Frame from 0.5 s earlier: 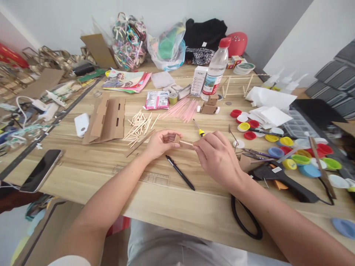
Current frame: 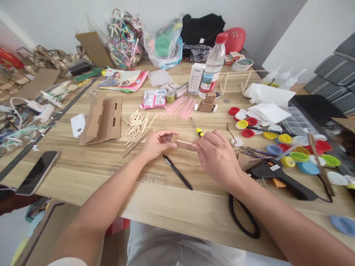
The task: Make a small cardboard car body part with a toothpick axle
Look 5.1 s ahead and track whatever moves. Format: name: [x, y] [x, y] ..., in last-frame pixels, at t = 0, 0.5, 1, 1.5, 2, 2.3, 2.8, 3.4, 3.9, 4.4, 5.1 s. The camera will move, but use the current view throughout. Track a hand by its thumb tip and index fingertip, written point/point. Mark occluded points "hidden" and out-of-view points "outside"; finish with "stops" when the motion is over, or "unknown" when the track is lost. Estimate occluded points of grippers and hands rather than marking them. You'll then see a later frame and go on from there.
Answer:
small folded cardboard piece: [183, 144] [185, 145] [181, 146] [180, 143] [181, 141] [182, 141] [181, 140] [180, 138] [179, 135] [181, 138] [184, 144]
wooden toothpick: [185, 142] [187, 142] [227, 139] [190, 150] [191, 151] [185, 141] [183, 140] [181, 140] [175, 133] [173, 132] [184, 140]
left hand: [180, 148]/[178, 135] [181, 147]/[179, 134] [179, 145]/[180, 134] [179, 142]/[177, 136] [182, 142]/[177, 138] [182, 140]/[178, 137] [179, 138]/[178, 136] [177, 137]/[178, 135] [175, 132]/[176, 133] [171, 130]/[169, 130] [172, 139]/[174, 141]
right hand: [195, 142]/[191, 151] [199, 142]/[193, 151] [203, 134]/[204, 141] [184, 145]/[187, 157] [187, 147]/[186, 158] [188, 143]/[188, 147] [184, 142]/[188, 151] [188, 148]/[183, 149] [182, 143]/[178, 142] [195, 139]/[185, 137] [193, 143]/[189, 145]

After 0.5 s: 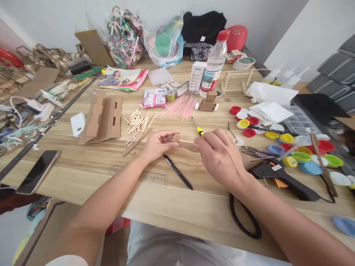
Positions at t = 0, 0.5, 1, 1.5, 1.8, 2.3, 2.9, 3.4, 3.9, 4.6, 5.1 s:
small folded cardboard piece: [186, 144] [182, 145] [181, 142] [181, 140] [183, 141] [182, 139] [181, 137] [180, 134] [181, 137] [184, 143] [184, 145]
wooden toothpick: [187, 142] [229, 139] [191, 150] [191, 150] [186, 141] [184, 140] [182, 140] [176, 132] [173, 131] [184, 140] [185, 141]
left hand: [182, 147]/[180, 133] [180, 144]/[181, 134] [180, 142]/[177, 136] [183, 141]/[177, 137] [182, 140]/[178, 136] [180, 138]/[178, 135] [177, 136]/[179, 134] [176, 132]/[176, 132] [171, 129]/[170, 129] [173, 138]/[175, 140] [173, 140]/[176, 142]
right hand: [200, 141]/[193, 150] [204, 134]/[204, 141] [185, 145]/[187, 157] [187, 146]/[186, 157] [189, 143]/[188, 147] [185, 141]/[188, 150] [189, 148]/[184, 148] [183, 143]/[178, 141] [195, 139]/[186, 136] [194, 143]/[190, 145] [187, 145]/[194, 145]

